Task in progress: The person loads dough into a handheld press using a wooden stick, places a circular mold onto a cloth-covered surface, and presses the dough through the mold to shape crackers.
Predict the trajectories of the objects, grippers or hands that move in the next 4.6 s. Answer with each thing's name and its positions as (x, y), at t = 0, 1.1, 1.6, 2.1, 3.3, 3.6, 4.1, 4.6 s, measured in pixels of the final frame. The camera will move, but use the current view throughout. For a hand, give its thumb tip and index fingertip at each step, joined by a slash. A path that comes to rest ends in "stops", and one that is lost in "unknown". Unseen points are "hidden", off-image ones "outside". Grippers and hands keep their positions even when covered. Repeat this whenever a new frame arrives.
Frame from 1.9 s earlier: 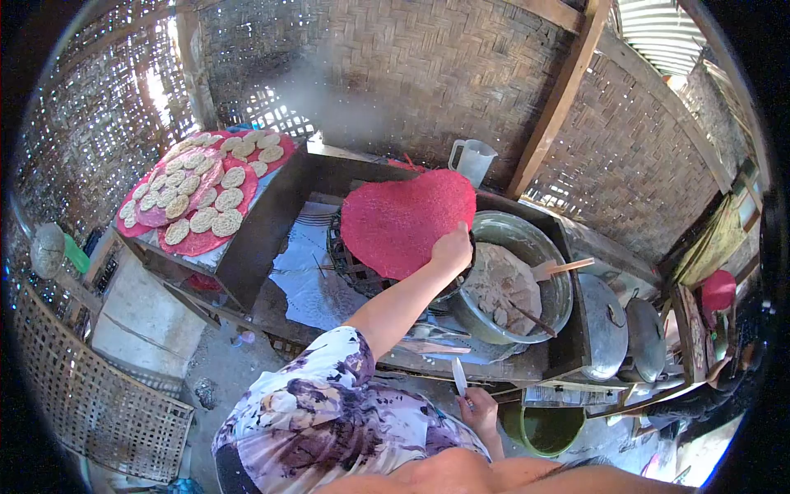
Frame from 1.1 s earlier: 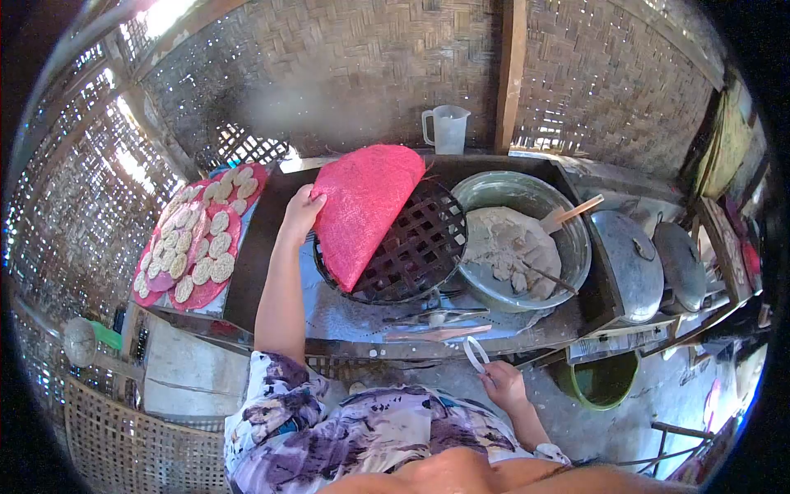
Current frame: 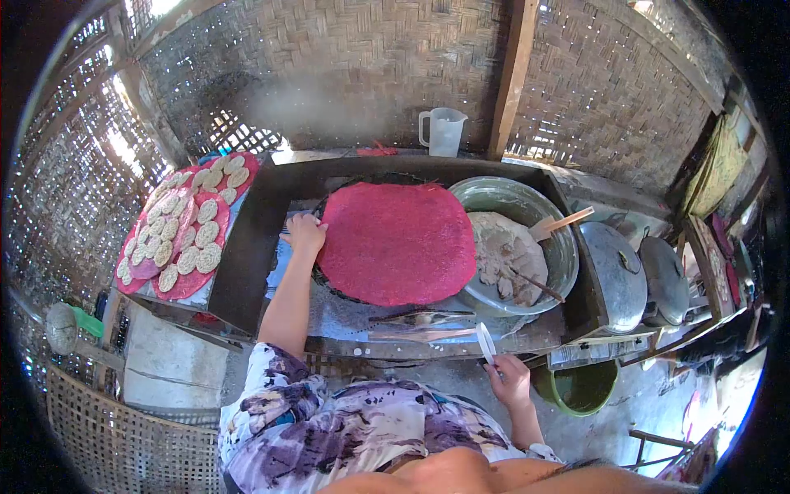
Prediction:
red mesh cloth: (396, 243) (367, 232) (367, 228) (373, 233) (373, 221) stops
round dark lattice tray: (393, 243) (367, 240) (369, 236) (376, 241) hidden hidden hidden hidden
white ring mold: (485, 342) (383, 256) (347, 261) stops
wooden press half with metal barrel: (422, 317) (422, 317) (411, 321) (446, 344) (369, 252) (355, 245) (370, 242) (359, 250)
wooden press half with white plunger: (425, 335) (425, 335) (411, 334) (461, 351) (379, 231) (364, 228) (378, 226) (365, 236)
left hand: (328, 228)/(316, 226) (308, 219)/(290, 208) (312, 233)/(309, 215) (320, 213)/(315, 198) (284, 205)/(313, 185) (269, 197)/(299, 181) (290, 197)/(314, 188) (276, 203)/(301, 200)
right hand: (489, 369)/(493, 360) (423, 276)/(420, 269) (440, 348)/(443, 310) (474, 386)/(474, 363) (409, 229)/(413, 267) (391, 231)/(396, 263) (404, 231)/(420, 253) (392, 243)/(408, 262)

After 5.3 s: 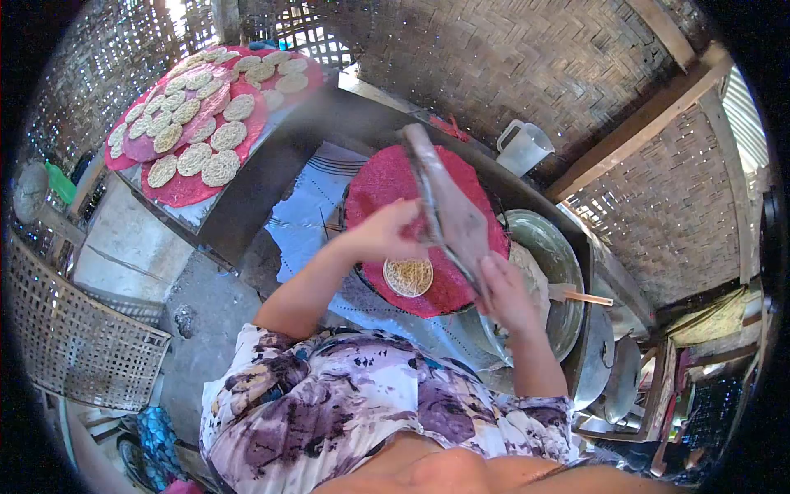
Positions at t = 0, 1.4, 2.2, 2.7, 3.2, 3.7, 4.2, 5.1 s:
white ring mold: (407, 272) (383, 227) stops
wooden press half with metal barrel: (436, 225) (305, 229) (506, 251) (535, 266) (519, 254) (487, 240) (463, 256) (494, 274)
wooden press half with white plunger: (459, 220) (283, 221) (542, 294) (617, 311) (566, 310) (520, 309) (495, 310) (522, 317)
dark wooden stick: (536, 340) (536, 340) (536, 340) (536, 340) (534, 334) (554, 338) (546, 342) (564, 340)
left hand: (433, 241)/(443, 209) (305, 209)/(299, 203) (482, 258)/(485, 247) (550, 284)/(566, 262) (539, 274)/(546, 245) (506, 264)/(510, 243) (469, 239)/(483, 238) (511, 295)/(511, 269)
right hand: (482, 257)/(466, 270) (407, 225)/(414, 225) (512, 282)/(532, 255) (641, 328)/(644, 333) (537, 326)/(538, 324) (546, 331)/(547, 329) (543, 346)/(540, 341) (558, 350)/(557, 348)

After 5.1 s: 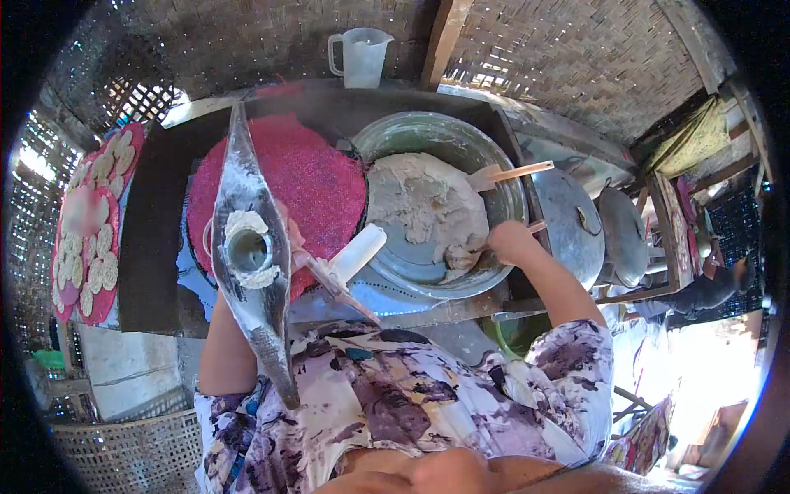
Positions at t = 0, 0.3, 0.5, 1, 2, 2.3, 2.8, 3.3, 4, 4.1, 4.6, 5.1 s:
wooden press half with metal barrel: (251, 251) (246, 245) (284, 229) (402, 196) (372, 159) (387, 177) (377, 171) (376, 172) (378, 168) (370, 166) (364, 161) (367, 157)
wooden press half with white plunger: (336, 274) (325, 268) (334, 270) (359, 263) (361, 246) (364, 258) (361, 252) (360, 257) (390, 250) (385, 244) (386, 233) (384, 236)
dark wooden stick: (506, 237) (505, 254) (511, 255) (536, 184) (506, 132) (490, 130) (516, 115) (501, 130) (437, 175) (455, 182) (459, 195) (455, 197)
left hand: (299, 257)/(279, 227) (301, 253)/(276, 222) (288, 212)/(297, 201) (412, 204)/(412, 182) (391, 162)/(397, 140) (417, 185)/(413, 157) (401, 173)/(406, 154) (400, 168)/(406, 157) (379, 147)/(401, 142) (375, 146)/(397, 143) (356, 133)/(374, 134) (366, 139)/(375, 133)
right hand: (504, 252)/(504, 250) (501, 265)/(502, 261) (500, 262)/(502, 256) (557, 215)/(546, 187) (543, 155)/(548, 137) (465, 165)/(468, 157) (539, 141)/(550, 128) (508, 165)/(512, 153) (450, 213)/(461, 199) (472, 216)/(481, 203) (450, 232)/(467, 220) (459, 244)/(469, 226)

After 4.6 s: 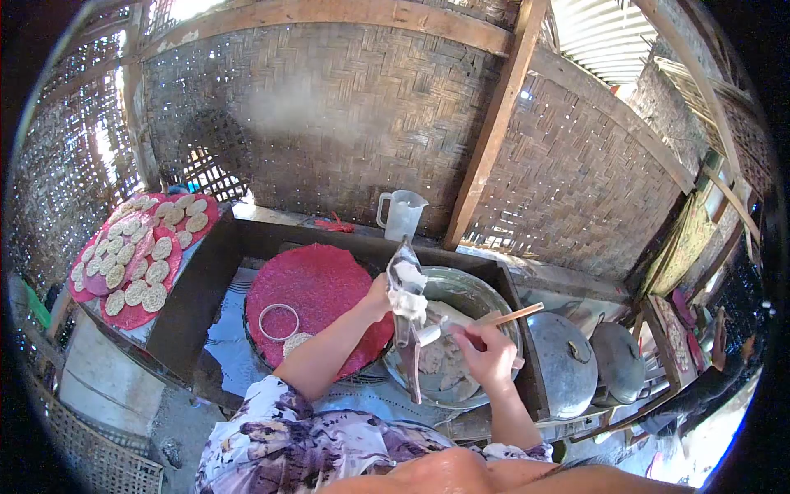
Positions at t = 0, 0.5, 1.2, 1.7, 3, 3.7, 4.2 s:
wooden press half with metal barrel: (406, 291) (409, 289) (263, 295) (262, 300) (267, 294) (259, 297) (272, 298)
wooden press half with white plunger: (413, 343) (412, 345) (356, 319) (267, 275) (285, 264) (268, 274) (279, 280)
dark wooden stick: (467, 331) (463, 334) (476, 379) stops
left hand: (404, 272)/(415, 275) (410, 276)/(416, 273) (292, 296)/(301, 251) (275, 326)/(273, 297) (211, 230)/(240, 219) (197, 240)/(214, 241) (216, 248)/(231, 256)
right hand: (460, 337)/(471, 329) (465, 346)/(473, 337) (405, 323)/(346, 321) (277, 330)/(268, 269) (315, 264)/(308, 316) (292, 286)/(297, 313) (300, 294)/(312, 310)

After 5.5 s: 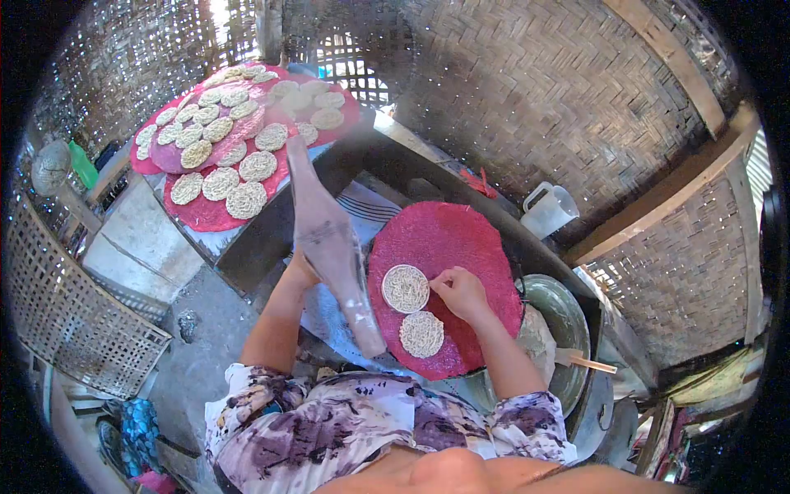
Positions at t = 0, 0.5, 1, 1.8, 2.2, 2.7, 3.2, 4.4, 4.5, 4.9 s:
white ring mold: (405, 288) (407, 282) (409, 245) stops
wooden press half with metal barrel: (346, 266) (335, 263) (325, 258) (402, 226) (430, 232) (415, 230) (435, 229) (481, 266) (493, 285) (500, 436)
wooden press half with white plunger: (323, 235) (309, 236) (299, 240) (428, 217) (452, 219) (432, 220) (451, 224) (503, 258) (517, 272) (532, 419)
left hand: (342, 252)/(346, 234) (338, 250)/(341, 247) (321, 242)/(334, 250) (397, 188)/(410, 183) (366, 131)/(409, 129) (354, 129)/(396, 135) (380, 136)/(413, 151) (480, 273)/(478, 247) (494, 301)/(490, 285) (502, 399)/(512, 389)
right hand: (434, 283)/(438, 284) (434, 280)/(440, 283) (434, 244)/(438, 245) (454, 255)/(422, 280) (479, 233)/(469, 272) (456, 239)/(449, 267) (473, 248)/(471, 267) (510, 304)/(486, 322) (507, 318)/(505, 319) (543, 427)/(563, 423)

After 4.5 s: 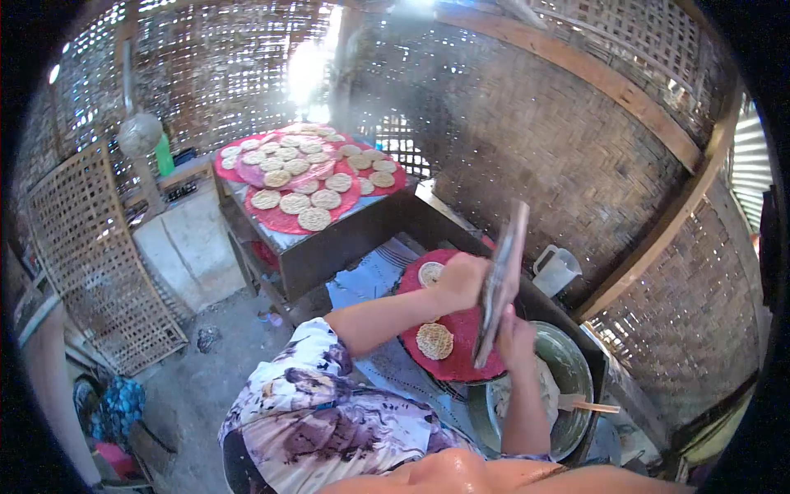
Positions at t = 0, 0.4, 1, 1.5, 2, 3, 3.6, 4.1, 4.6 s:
wooden press half with metal barrel: (491, 284) (494, 403) (531, 371) (547, 331) (528, 332) (511, 348) (534, 373) (531, 361) (540, 371)
wooden press half with white plunger: (509, 274) (523, 384) (612, 406) (569, 377) (552, 372) (518, 382) (498, 394) (508, 392) (506, 392)
dark wooden stick: hidden (525, 436) (525, 436) (538, 444) (564, 443) (572, 436) (618, 388) (612, 387) (619, 386)
left hand: (491, 293)/(488, 282) (499, 384)/(507, 375) (545, 377)/(554, 368) (556, 353)/(562, 340) (533, 366)/(548, 335) (520, 344)/(527, 337) (538, 381)/(550, 360) (543, 360)/(547, 356) (546, 375)/(548, 361)
right hand: (502, 311)/(503, 321) (528, 367)/(541, 348) (640, 423)/(648, 426) (535, 450)/(535, 447) (557, 449)/(559, 447) (584, 439)/(578, 435) (621, 398)/(622, 381) (599, 389)/(601, 382) (603, 391)/(608, 381)

